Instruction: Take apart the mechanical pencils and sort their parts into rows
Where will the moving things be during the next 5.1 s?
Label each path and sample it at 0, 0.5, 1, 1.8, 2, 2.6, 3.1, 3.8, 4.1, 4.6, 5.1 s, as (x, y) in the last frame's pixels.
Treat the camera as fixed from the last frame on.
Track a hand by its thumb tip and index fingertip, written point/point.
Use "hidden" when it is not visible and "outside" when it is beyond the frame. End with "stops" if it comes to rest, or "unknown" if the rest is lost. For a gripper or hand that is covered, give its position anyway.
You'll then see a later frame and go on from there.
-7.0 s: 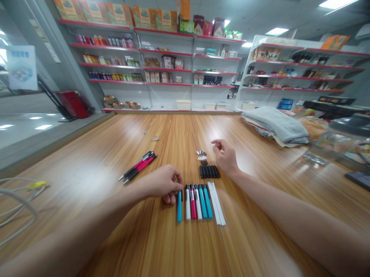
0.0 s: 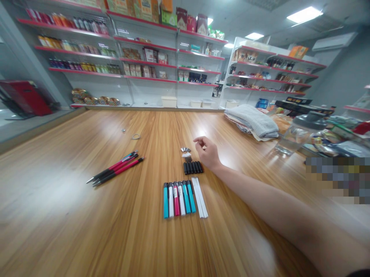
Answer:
red mechanical pencil: (119, 171) (119, 171) (119, 171) (137, 169) (149, 167) (166, 161) (162, 168) (162, 160) (163, 164) (160, 160) (162, 162)
black pencil grip: (105, 179) (105, 179) (105, 179) hidden hidden (177, 161) (172, 168) (174, 162) (174, 169) (175, 167) (179, 167)
right hand: (198, 144)/(195, 142) (199, 144)/(195, 143) (198, 144)/(195, 142) (192, 150)/(189, 148) (185, 160)/(180, 152) (178, 165)/(185, 165) (176, 168)/(185, 172) (178, 159)/(186, 167) (182, 162)/(188, 171) (182, 163)/(189, 170) (186, 164)/(192, 170)

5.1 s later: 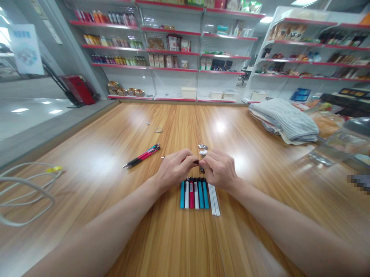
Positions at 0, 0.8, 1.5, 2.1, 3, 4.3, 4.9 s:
red mechanical pencil: (182, 160) (180, 163) (182, 168) (175, 160) stops
silver cone pencil tip: hidden (198, 159) (200, 161) (216, 144) (213, 135) (192, 143) (197, 143)
black pencil grip: (195, 162) (194, 166) (197, 170) (186, 155) stops
left hand: (195, 164)/(196, 161) (192, 168)/(196, 164) (193, 173)/(197, 167) (186, 159)/(189, 156) (187, 160)/(190, 158) (187, 157)/(189, 156) (188, 157)/(189, 156)
right hand: (202, 162)/(207, 168) (203, 167)/(204, 171) (204, 172)/(203, 171) (218, 149)/(217, 151) (215, 139)/(213, 140) (193, 147)/(195, 149) (201, 145)/(199, 142)

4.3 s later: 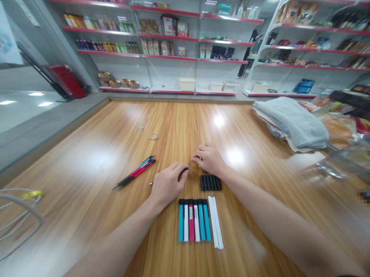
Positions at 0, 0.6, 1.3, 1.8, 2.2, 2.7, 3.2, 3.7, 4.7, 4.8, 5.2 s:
red mechanical pencil: (171, 176) (171, 176) (171, 177) (172, 177) (180, 178) (179, 177) (182, 186) (178, 186) (180, 185) (180, 185) (178, 188)
black pencil grip: (184, 170) (184, 170) (185, 170) (184, 172) (195, 176) (193, 176) (197, 186) stops
left hand: (187, 172)/(189, 169) (187, 172)/(189, 169) (187, 172)/(189, 170) (187, 174)/(189, 169) (188, 179)/(194, 174) (185, 181)/(187, 182) (187, 188)/(192, 189) (189, 189)/(195, 185) (188, 187)/(189, 185) (188, 187)/(188, 186) (187, 187)/(183, 191)
right hand: (193, 158)/(195, 159) (201, 155)/(200, 151) (201, 151)/(198, 151) (197, 163)/(198, 162) (201, 175)/(204, 178) (200, 178)/(204, 183) (206, 186)/(206, 191) (205, 186)/(207, 191) (201, 184)/(202, 184) (201, 184)/(202, 184) (200, 184)/(202, 188)

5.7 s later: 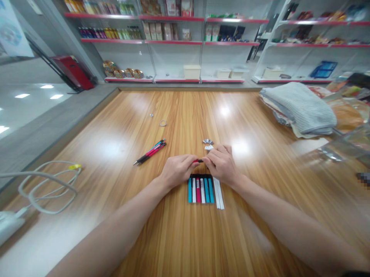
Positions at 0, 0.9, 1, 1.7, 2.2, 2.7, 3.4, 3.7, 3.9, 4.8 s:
black pencil grip: (201, 161) (200, 160) (200, 161) (200, 161) (200, 161) (204, 158) (214, 148) (221, 142) (220, 142) (229, 162)
left hand: (197, 166)/(197, 162) (196, 165)/(197, 162) (196, 165)/(197, 162) (195, 164)/(197, 162) (194, 164)/(197, 162) (194, 163)/(190, 165) (194, 162)/(186, 168) stops
right hand: (206, 161)/(209, 164) (205, 162)/(207, 162) (205, 162)/(208, 164) (206, 162)/(208, 163) (206, 161)/(207, 162) (210, 161)/(209, 158) (219, 150)/(217, 149) (225, 145)/(223, 143) (224, 145)/(222, 143) (227, 159)/(232, 162)

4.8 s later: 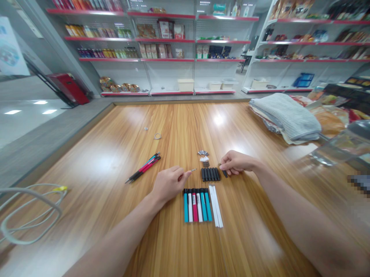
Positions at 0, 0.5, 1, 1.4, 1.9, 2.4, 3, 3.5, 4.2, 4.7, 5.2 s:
small metal spring: (194, 170) (193, 170) (193, 170) (193, 170) (195, 171) (209, 156) (210, 160) (211, 162) stops
right hand: (222, 169)/(228, 171) (220, 172)/(227, 176) (220, 171)/(227, 175) (220, 169)/(225, 174) (205, 170)/(202, 165) (213, 156)/(212, 158) (215, 159)/(213, 161) (214, 159)/(214, 160) stops

